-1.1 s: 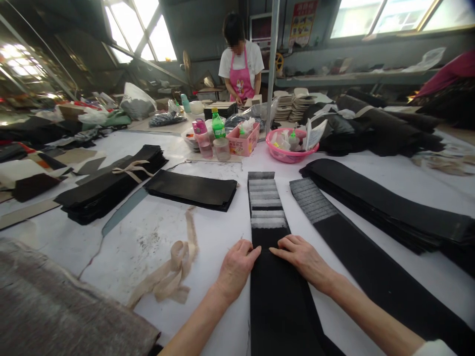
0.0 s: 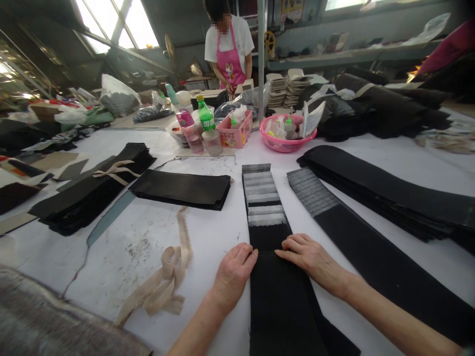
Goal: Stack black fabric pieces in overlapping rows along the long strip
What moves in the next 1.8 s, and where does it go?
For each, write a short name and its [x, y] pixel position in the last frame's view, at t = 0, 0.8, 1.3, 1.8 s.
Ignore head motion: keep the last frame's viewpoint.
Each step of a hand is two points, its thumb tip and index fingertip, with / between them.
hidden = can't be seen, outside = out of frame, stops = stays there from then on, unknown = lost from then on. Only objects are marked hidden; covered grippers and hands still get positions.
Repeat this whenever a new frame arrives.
black fabric panel with folded end: [284, 307] [286, 308] [289, 317] [286, 325]
left hand: [254, 259]/[260, 254] [251, 263]/[257, 253] [251, 265]/[256, 261] [240, 261]/[251, 259]
right hand: [286, 257]/[275, 254] [297, 258]/[283, 254] [312, 257]/[298, 256] [280, 262]/[281, 260]

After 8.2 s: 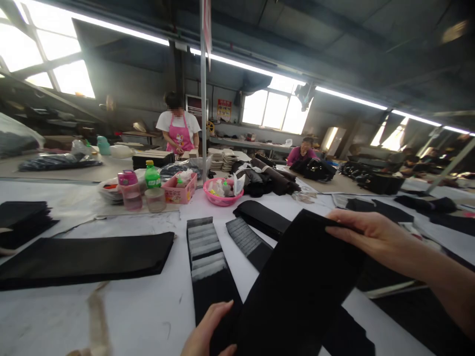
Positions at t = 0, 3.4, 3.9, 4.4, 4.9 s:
black fabric strip with white glued edge: [215, 293] [215, 293] [215, 293] [219, 304] [219, 307]
right hand: [332, 230]/[324, 233] [290, 239]/[290, 234] [231, 281]/[227, 279] [220, 268]/[220, 260] [223, 270]/[222, 262]

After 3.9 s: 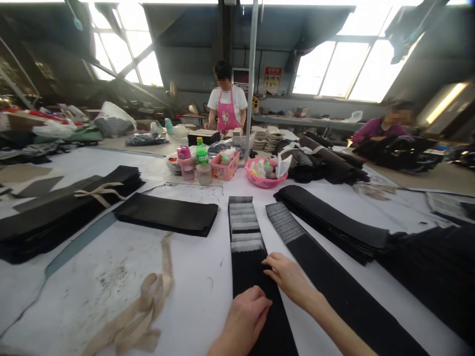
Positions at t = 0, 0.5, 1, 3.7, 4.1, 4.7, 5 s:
black fabric strip with white glued edge: [258, 292] [256, 287] [254, 289] hidden [273, 320] stops
long black fabric strip: [343, 297] [343, 297] [343, 297] [343, 297] [343, 297] [332, 291] [331, 289]
left hand: [265, 306]/[274, 308] [262, 318]/[273, 318] [264, 315]/[273, 317] unknown
right hand: [269, 267]/[264, 263] [258, 250]/[258, 243] [260, 253]/[260, 245] unknown

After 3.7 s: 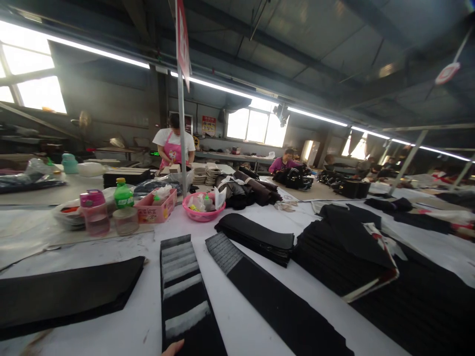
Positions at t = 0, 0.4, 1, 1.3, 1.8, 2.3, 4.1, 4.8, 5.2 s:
long black fabric strip: [281, 307] [281, 307] [270, 304] [268, 302] [281, 309] [288, 317] outside outside outside

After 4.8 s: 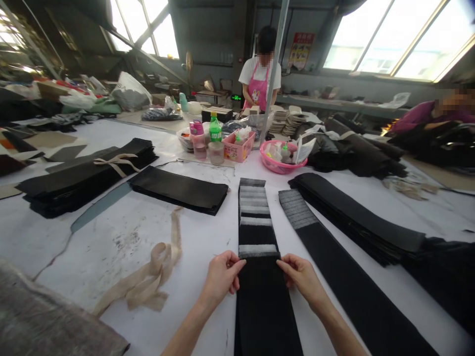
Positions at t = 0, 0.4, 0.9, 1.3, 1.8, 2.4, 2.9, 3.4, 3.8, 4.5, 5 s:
long black fabric strip: [266, 309] [265, 304] [264, 298] [263, 296] [264, 296] [265, 296] [265, 298] [266, 302] [267, 309] stops
left hand: [245, 259]/[239, 268] [243, 254]/[240, 264] [243, 251]/[239, 260] [242, 251]/[239, 259] [243, 251]/[240, 259] [243, 251]/[240, 259] [245, 251]/[240, 260] [244, 252]/[240, 257] [243, 252]/[240, 258] [241, 253]/[240, 257] [247, 253]/[248, 258]
right hand: [277, 261]/[281, 270] [277, 256]/[280, 267] [277, 255]/[281, 266] [276, 254]/[280, 266] [277, 254]/[281, 265] [277, 253]/[281, 265] [276, 253]/[281, 265] [277, 254]/[282, 264] [277, 255]/[282, 262] [264, 252]/[264, 246] [262, 251]/[263, 246]

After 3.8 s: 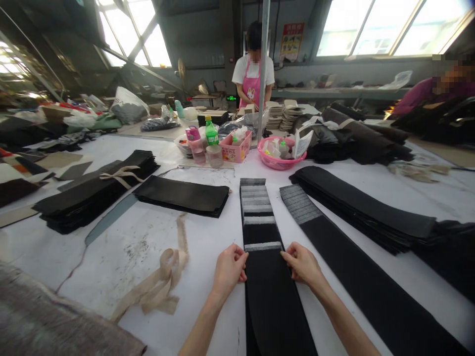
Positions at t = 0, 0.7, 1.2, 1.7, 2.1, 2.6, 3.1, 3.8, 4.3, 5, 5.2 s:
black fabric strip with white glued edge: [263, 247] [261, 247] [262, 247] [262, 246] [263, 248] [264, 251] [265, 250] [268, 250] [271, 251] [274, 252] [275, 252]
left hand: [247, 252]/[245, 258] [246, 252]/[245, 256] [251, 252]/[253, 256] [255, 248]/[255, 242] [256, 249]/[257, 251] [259, 251]/[262, 249] [258, 252]/[263, 247] [260, 256]/[267, 246] [260, 257]/[270, 246] [262, 259]/[277, 248] [262, 258]/[277, 249]
right hand: [282, 252]/[287, 258] [269, 249]/[268, 243] [267, 249]/[267, 244] [270, 246]/[270, 246] [267, 246]/[268, 250] [270, 249]/[265, 250] [272, 248]/[267, 250] [278, 248]/[272, 251] [281, 251]/[281, 253] [290, 253]/[282, 253] [288, 250]/[281, 250]

